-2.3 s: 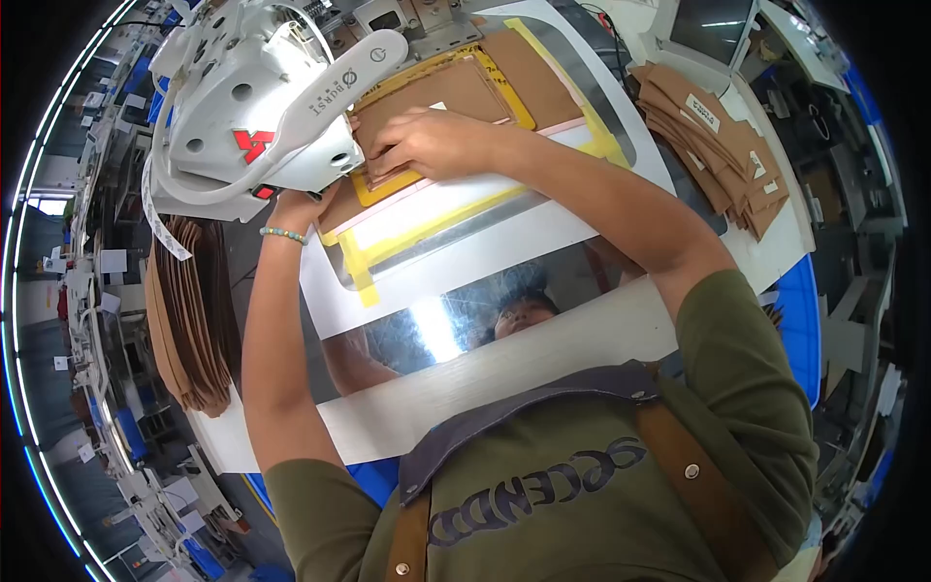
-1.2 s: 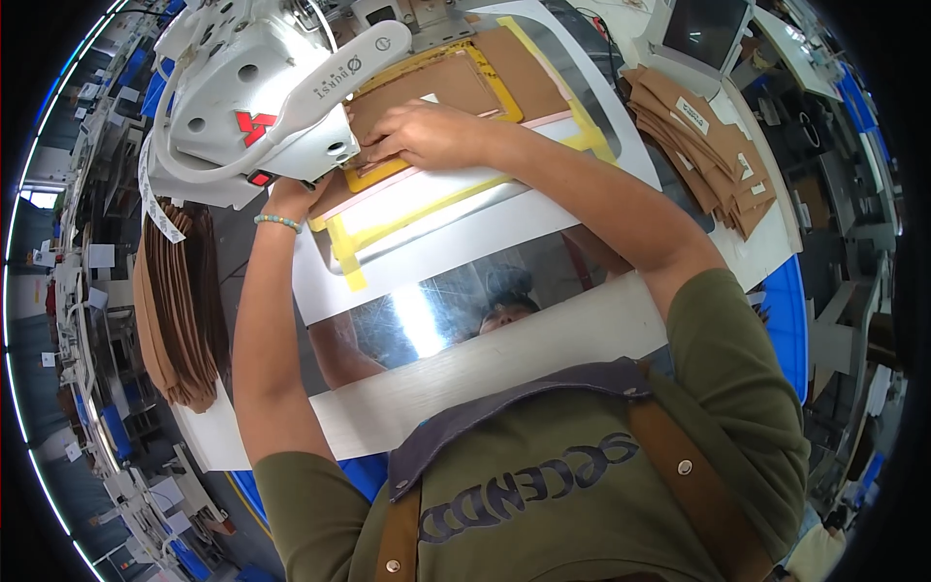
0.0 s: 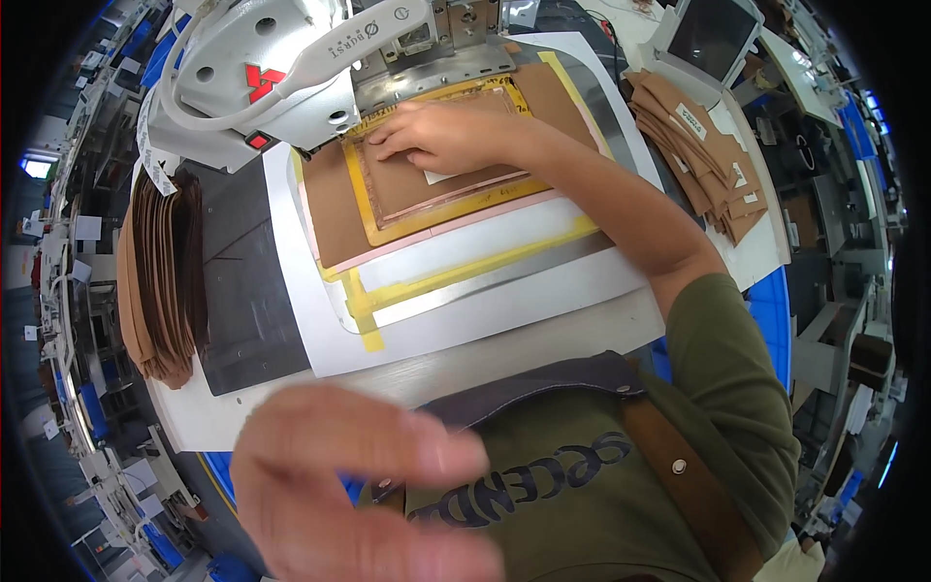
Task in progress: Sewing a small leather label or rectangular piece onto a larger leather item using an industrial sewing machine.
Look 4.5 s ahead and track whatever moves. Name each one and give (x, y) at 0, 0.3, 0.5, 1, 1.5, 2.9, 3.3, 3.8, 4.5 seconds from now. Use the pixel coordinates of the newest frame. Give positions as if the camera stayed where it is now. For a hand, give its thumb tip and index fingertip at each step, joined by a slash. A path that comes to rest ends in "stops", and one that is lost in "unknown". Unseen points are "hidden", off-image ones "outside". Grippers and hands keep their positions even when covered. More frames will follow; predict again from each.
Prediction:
large brown leather panel: (436, 163) (434, 166) (439, 162) (437, 164) (429, 167) (353, 195) (323, 212) stops
small brown leather piece with white label: (439, 154) (436, 154) (441, 154) (436, 156) (435, 156) (352, 191) (320, 208) stops
left hand: (431, 529)/(459, 553) outside outside (409, 209)/(415, 157) (423, 206)/(415, 156) (411, 196)/(400, 155) (377, 191)/(376, 157) (332, 223)/(339, 193) (365, 244)/(375, 202)
right hand: (413, 149)/(387, 156) (516, 112)/(492, 99) (526, 131)/(502, 108) (518, 135)/(490, 114) (521, 134)/(491, 112) (427, 155)/(407, 139) (426, 174)/(411, 160) (424, 187)/(402, 179) (416, 228)/(384, 225)

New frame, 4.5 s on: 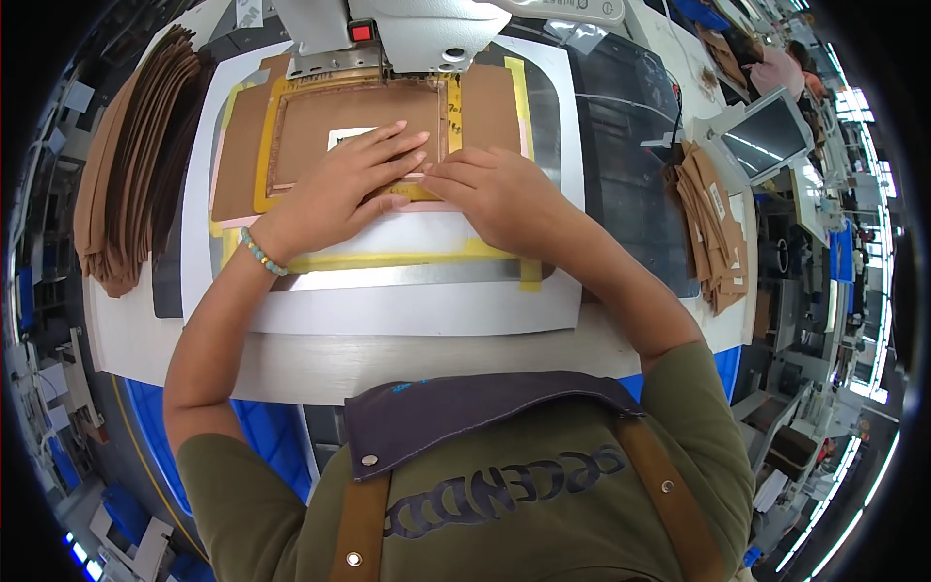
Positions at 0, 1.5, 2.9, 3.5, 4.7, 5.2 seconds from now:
large brown leather panel: (364, 143) (363, 82) (471, 83) (383, 97) (170, 385) (221, 417)
small brown leather piece with white label: (358, 135) (361, 78) (459, 76) hidden (181, 416) (224, 427)
left hand: (395, 197)/(421, 159) (383, 107)/(392, 96) (342, 90)/(344, 76) (273, 99)/(272, 100) (182, 474)/(164, 467) (190, 431)/(170, 431)
right hand: (458, 201)/(426, 185) (491, 141)/(476, 129) (486, 195)/(471, 160) (518, 184)/(505, 163) (542, 159)/(535, 136) (545, 159)/(539, 136)

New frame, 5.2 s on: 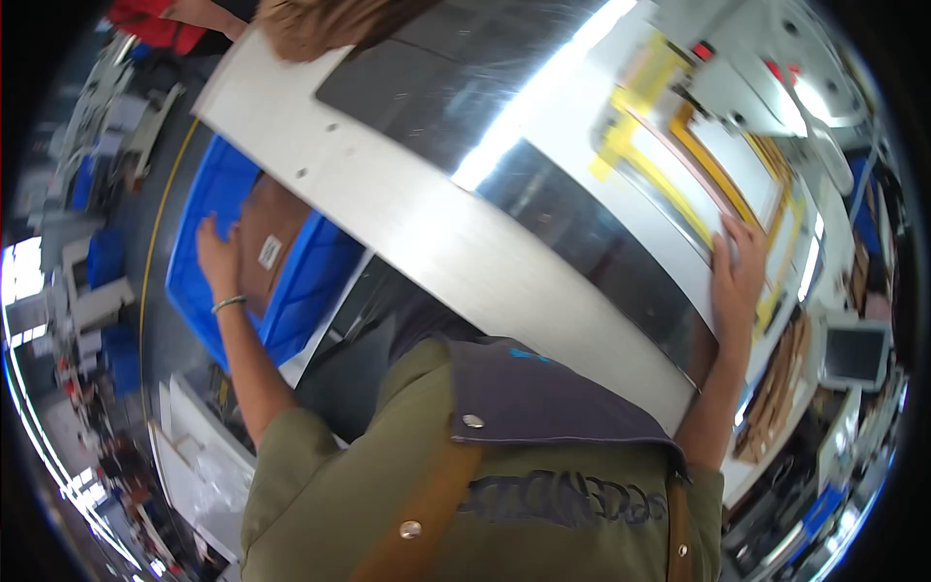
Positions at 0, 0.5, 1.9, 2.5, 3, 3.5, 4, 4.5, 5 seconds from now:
left hand: (236, 228)/(217, 215) (633, 184)/(666, 161) (637, 145)/(643, 131) (641, 171)/(653, 126) unknown
right hand: (719, 239)/(724, 219) (701, 241)/(703, 221) (729, 160)/(724, 156) (687, 144)/(682, 139) (746, 205)/(745, 205) (747, 214)/(745, 215) (761, 200)/(755, 203) (712, 150)/(696, 144) (766, 210)/(758, 189)

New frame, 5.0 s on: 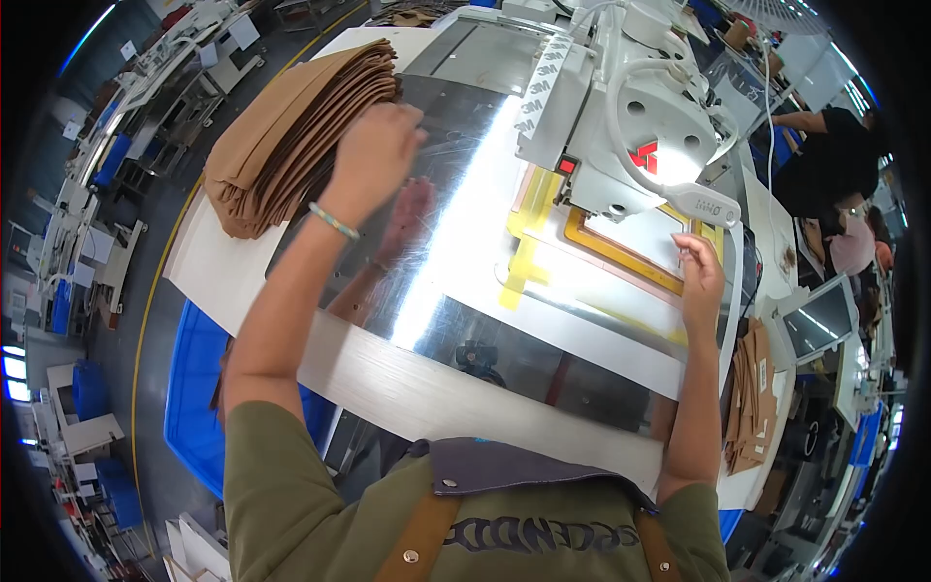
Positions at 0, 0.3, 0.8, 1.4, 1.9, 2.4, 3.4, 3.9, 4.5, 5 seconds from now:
large brown leather panel: (276, 119) (282, 108) (302, 120) (413, 220) (423, 214) (456, 202) (660, 243) (659, 242) (640, 232) (660, 239)
left hand: (416, 135)/(413, 116) (280, 100)/(286, 96) (315, 139)/(312, 133) (327, 291)/(328, 275) (289, 291)/(292, 275) (305, 253)/(316, 234) (506, 242)/(531, 217) (504, 243)/(528, 215) (515, 257)/(529, 219) (501, 246)/(520, 215)
right hand: (685, 254)/(673, 239) (692, 251)/(681, 240) (686, 257)/(674, 249) (514, 278)/(510, 267) (507, 266)/(501, 259) (544, 273)/(542, 271) (689, 335)/(705, 311) stops

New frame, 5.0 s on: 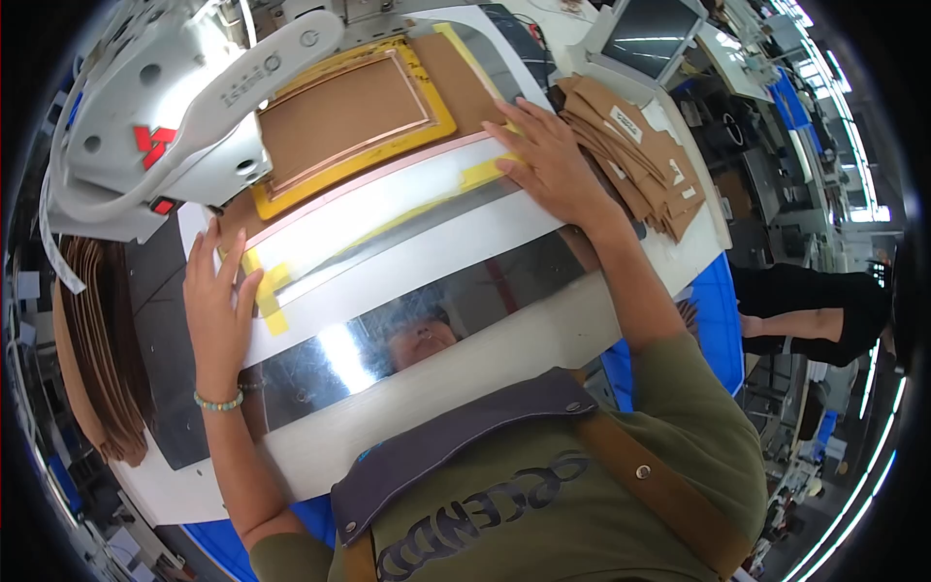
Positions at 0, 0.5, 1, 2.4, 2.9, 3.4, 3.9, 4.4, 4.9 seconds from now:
large brown leather panel: (349, 122) (350, 126) (347, 127) (352, 124) (359, 128) (353, 124) (344, 121) (346, 129) (358, 173)
small brown leather piece with white label: (623, 128) (623, 128) (611, 127) (338, 124) (348, 124) (347, 122) (340, 118) (341, 125) (357, 163)
left hand: (251, 274)/(239, 234) (248, 273)/(237, 233) (246, 272)/(236, 231) (241, 179)/(250, 148) (257, 171)/(269, 142) (258, 166)/(274, 133) (247, 163)/(252, 119) (229, 186)/(242, 162) (210, 217)/(213, 211)
right hand: (498, 163)/(489, 126) (505, 157)/(496, 121) (626, 111)/(628, 112) (307, 181)/(279, 183) (308, 183)/(282, 192) (311, 179)/(285, 188) (304, 178)/(282, 183) (304, 163)/(283, 166) (304, 175)/(280, 184)

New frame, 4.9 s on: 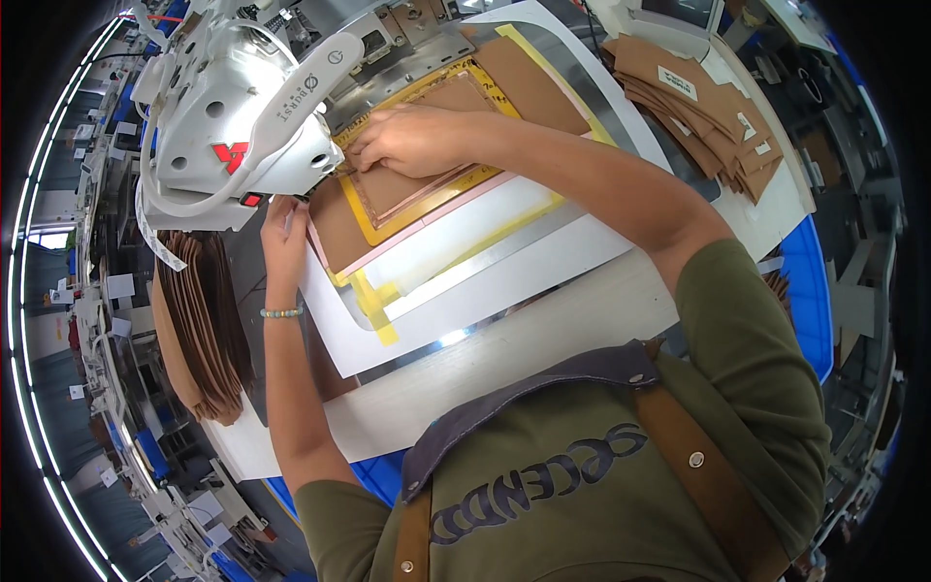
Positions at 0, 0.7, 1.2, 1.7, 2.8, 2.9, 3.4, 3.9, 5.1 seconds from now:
large brown leather panel: (429, 154) (434, 172) (437, 176) (427, 182) (371, 218) (365, 222) (335, 244) (331, 244) (316, 227)
small brown leather piece with white label: (426, 145) (434, 162) (434, 166) (425, 172) (367, 214) (362, 218) (332, 240) (326, 243) (314, 226)
left hand: (299, 209)/(302, 204) (354, 241)/(358, 214) (422, 223)/(415, 179) (426, 215)/(410, 173) (414, 216)/(395, 178) (408, 217)/(390, 179) (386, 217)/(368, 185) (353, 270)/(349, 233) (376, 258)/(375, 217)
right hand: (378, 162)/(359, 173) (494, 131)/(472, 126) (510, 131)/(477, 116) (504, 127)/(469, 115) (434, 169)/(409, 158) (427, 176)/(404, 163) (418, 191)/(400, 174) (417, 215)/(393, 211) (421, 218)/(391, 219)

